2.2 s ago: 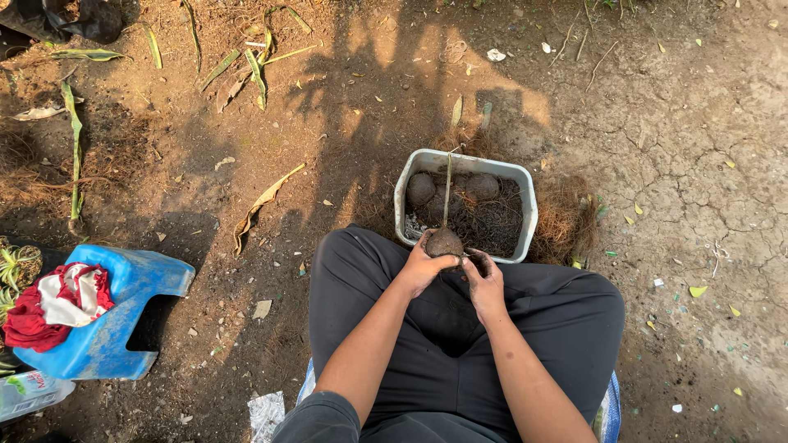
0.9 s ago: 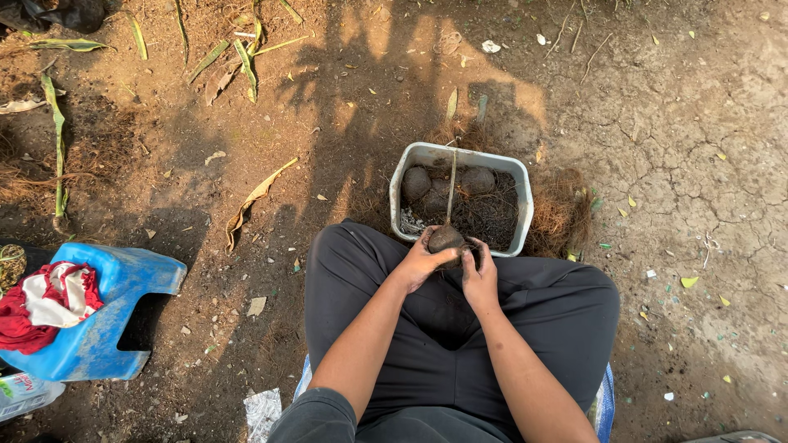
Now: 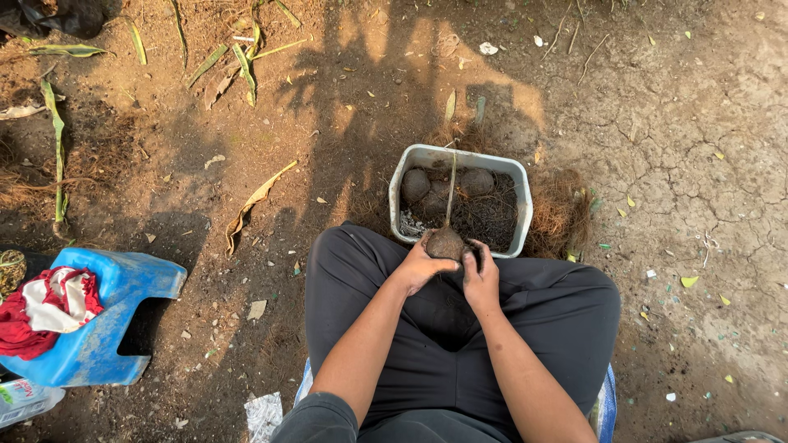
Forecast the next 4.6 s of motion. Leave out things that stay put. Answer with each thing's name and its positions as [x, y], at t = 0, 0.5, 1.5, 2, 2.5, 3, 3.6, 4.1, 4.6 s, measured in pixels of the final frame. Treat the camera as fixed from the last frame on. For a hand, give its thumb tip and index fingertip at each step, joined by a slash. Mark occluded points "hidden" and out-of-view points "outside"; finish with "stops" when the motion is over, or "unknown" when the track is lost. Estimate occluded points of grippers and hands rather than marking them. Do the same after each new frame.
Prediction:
left hand: [463, 263]/[455, 227] [462, 257]/[454, 228] [461, 259]/[453, 228] [461, 252]/[451, 227] [454, 240]/[449, 226] [445, 232]/[445, 229] [456, 256]/[451, 229] [457, 259]/[451, 230] [445, 237]/[440, 231]

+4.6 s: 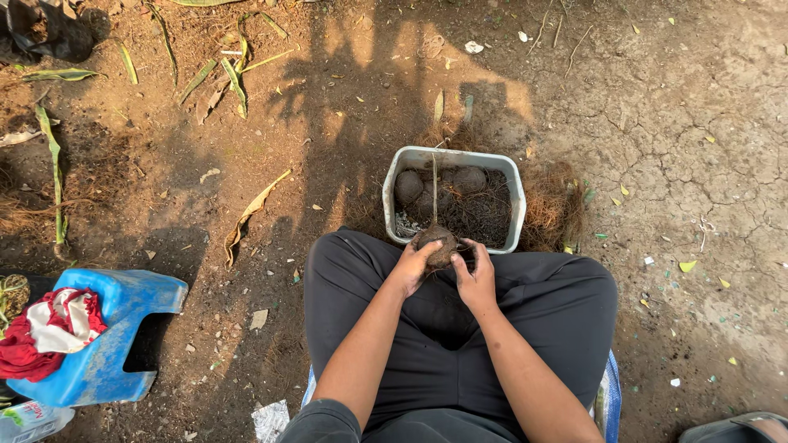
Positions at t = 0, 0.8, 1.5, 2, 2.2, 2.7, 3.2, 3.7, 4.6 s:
left hand: [442, 236]/[438, 230] [434, 229]/[434, 230] [440, 231]/[438, 223] [432, 224]/[440, 224] [420, 218]/[443, 223] [422, 218]/[441, 227] [424, 217]/[444, 230] [423, 222]/[442, 231] [427, 227]/[448, 236]
right hand: [452, 251]/[462, 238] [446, 254]/[458, 236] [448, 253]/[466, 232] [439, 265]/[451, 236] [434, 268]/[443, 237] [439, 263]/[443, 239] [438, 265]/[445, 238] [445, 259]/[446, 241] [443, 259]/[451, 232]

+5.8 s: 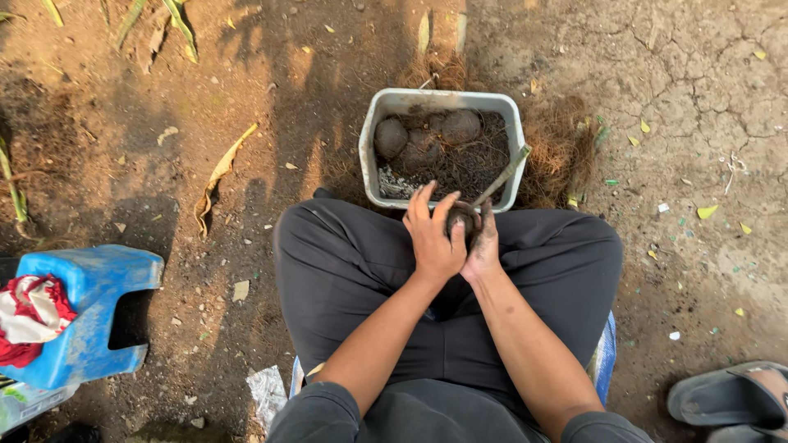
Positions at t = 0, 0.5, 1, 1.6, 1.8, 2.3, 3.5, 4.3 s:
soil ball with a long green leaf: [462, 221] [464, 225] [455, 227] [457, 228] [458, 245] [456, 245] [444, 272] [457, 294]
left hand: [462, 221]/[456, 196] [441, 206]/[428, 180] [389, 209]/[420, 183] [390, 212]/[432, 189] [390, 216]/[436, 192] [389, 224]/[434, 197] [384, 232]/[445, 206] [398, 243]/[464, 229]
right hand: [489, 200]/[457, 199] [497, 201]/[457, 206] [475, 218]/[467, 194] [471, 225]/[470, 205] [454, 245]/[456, 210] [455, 236]/[451, 221] [454, 247]/[426, 248] [448, 292]/[444, 283]

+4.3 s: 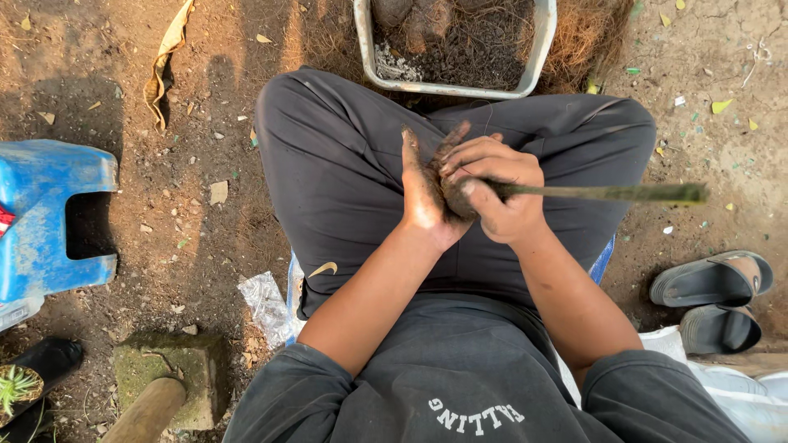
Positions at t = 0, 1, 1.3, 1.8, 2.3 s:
soil ball with a long green leaf: [465, 192] [477, 175] [464, 170] [462, 153] [453, 159]
left hand: [398, 139]/[471, 122] [409, 134]/[473, 121] [398, 135]/[465, 121] [400, 131]/[443, 117] [386, 129]/[429, 109]
right hand: [464, 185]/[456, 177] [474, 162]/[475, 148] [442, 187]/[463, 139] [471, 146]/[468, 126] [443, 148]/[450, 132]

